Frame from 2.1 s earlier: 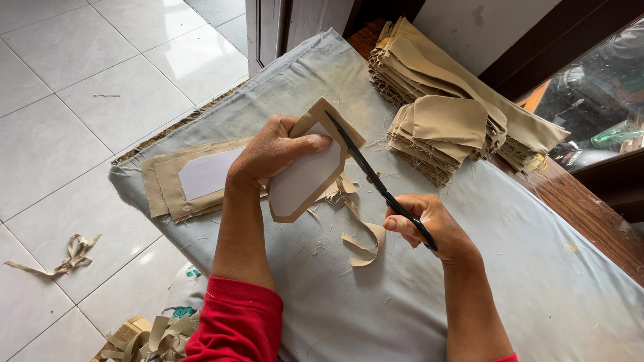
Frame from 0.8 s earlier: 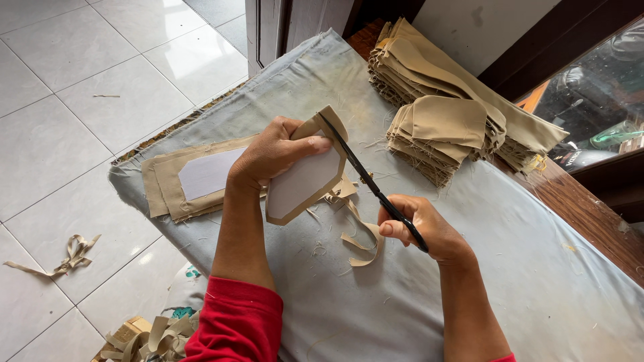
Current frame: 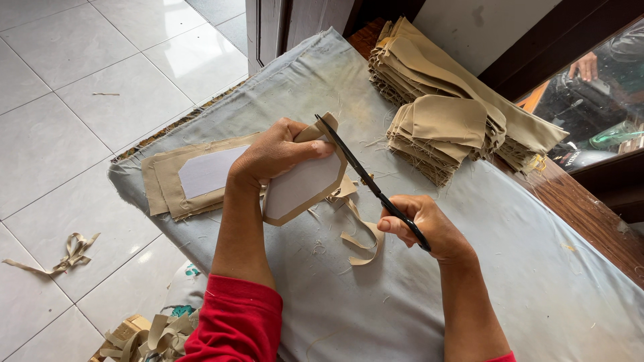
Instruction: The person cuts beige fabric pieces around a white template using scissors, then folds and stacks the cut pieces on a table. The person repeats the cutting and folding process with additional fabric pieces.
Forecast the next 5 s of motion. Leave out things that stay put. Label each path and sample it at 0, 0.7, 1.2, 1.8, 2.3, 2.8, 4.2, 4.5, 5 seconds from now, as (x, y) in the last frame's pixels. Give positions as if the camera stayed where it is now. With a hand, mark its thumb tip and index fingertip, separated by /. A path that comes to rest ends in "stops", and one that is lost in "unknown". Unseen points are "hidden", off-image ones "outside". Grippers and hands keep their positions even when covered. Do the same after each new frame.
black tailor's scissors: (374, 188) (392, 152) (487, 133) (356, 181) stops
beige fabric piece with white template: (304, 175) (347, 193) (411, 155) (274, 73) (280, 75) (285, 80) (279, 81) stops
left hand: (325, 154)/(317, 158) (379, 169)/(366, 176) (380, 169)/(378, 167) (274, 76)/(281, 80) (280, 78)/(286, 82) (302, 86)/(295, 87) (287, 90)/(289, 88) stops
right hand: (376, 226)/(386, 231) (379, 186)/(385, 201) (444, 163)/(443, 176) (359, 213)/(365, 227) (356, 215)/(369, 229) (352, 215)/(366, 230) (356, 216)/(370, 229) stops

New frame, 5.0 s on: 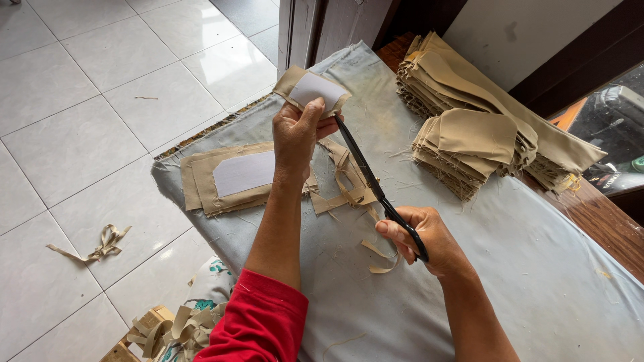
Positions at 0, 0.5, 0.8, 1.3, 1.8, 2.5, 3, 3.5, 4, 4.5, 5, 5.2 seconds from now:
beige fabric piece with white template: (312, 93) (312, 98) (339, 85) (321, 77) (294, 87) (296, 89) (301, 91) (289, 95) (293, 94) (296, 93) stops
left hand: (323, 99)/(321, 98) (323, 114)/(315, 88) (340, 113)/(336, 84) (305, 90)/(311, 87) (301, 88)/(299, 84) (307, 89)/(307, 89) (322, 95)/(316, 91) (318, 100)/(309, 92) (324, 102)/(317, 94) stops
right hand: (379, 227)/(388, 239) (388, 218)/(390, 233) (387, 213)/(386, 230) (378, 220)/(380, 235) (374, 226)/(380, 239) (371, 223)/(383, 239) (371, 224)/(380, 238) (376, 227)/(380, 235) stops

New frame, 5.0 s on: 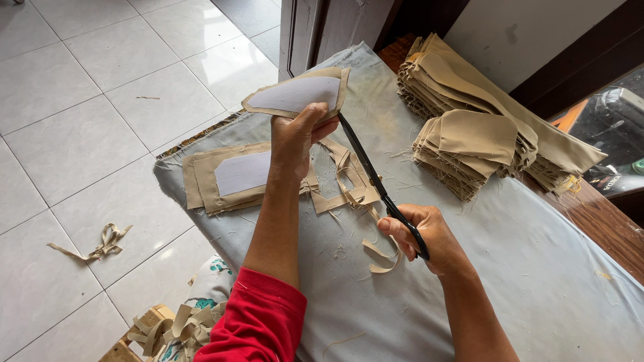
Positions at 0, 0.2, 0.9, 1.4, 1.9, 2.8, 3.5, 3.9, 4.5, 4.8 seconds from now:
black tailor's scissors: (380, 188) (381, 188) (407, 204) (421, 221) stops
beige fabric piece with white template: (298, 94) (300, 93) (356, 111) (431, 177) (416, 175) (427, 169) (436, 191) (427, 192) (425, 204) (440, 198)
left hand: (326, 104)/(318, 95) (328, 103)/(321, 95) (355, 120)/(351, 105) (400, 155)/(406, 150) (410, 157)/(407, 154) (420, 184)/(431, 179) (465, 197)/(454, 182) (453, 176)/(439, 172) (448, 194)/(440, 183) (444, 202)/(445, 192)
right hand: (379, 223)/(393, 238) (381, 225)/(391, 237) (418, 243)/(423, 227) (447, 175)/(444, 172) (434, 180)/(465, 168) (435, 185)/(436, 186) (464, 175)/(466, 170) (456, 176)/(458, 169) (441, 188)/(435, 185) (468, 180)/(456, 185)

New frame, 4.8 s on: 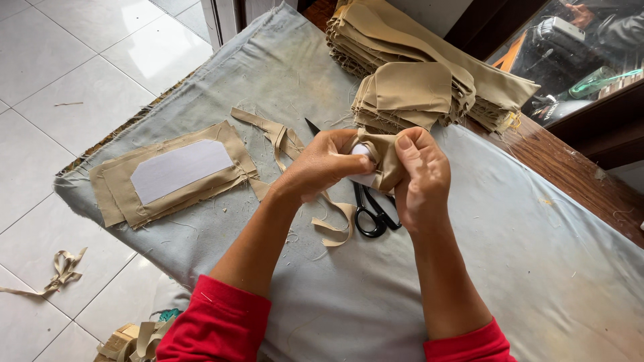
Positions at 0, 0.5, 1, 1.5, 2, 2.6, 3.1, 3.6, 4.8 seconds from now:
beige fabric piece with white template: (377, 161) (358, 149) (375, 131) (357, 134) (343, 144) (337, 153) (386, 172) (378, 145) (388, 135)
left hand: (382, 164)/(383, 153) (332, 134)/(338, 130) (365, 147)/(368, 120) (361, 165)/(363, 124) (324, 119)/(324, 110) (308, 109)/(299, 97) (368, 147)/(373, 115) (332, 112)/(330, 131) (362, 135)/(363, 121)
right hand: (401, 137)/(391, 145) (380, 165)/(378, 151) (391, 157)/(397, 164) (387, 148)/(400, 153) (382, 143)/(370, 141) (363, 156)/(356, 153) (415, 159)/(406, 160) (407, 140)/(409, 111) (418, 126)/(414, 126)

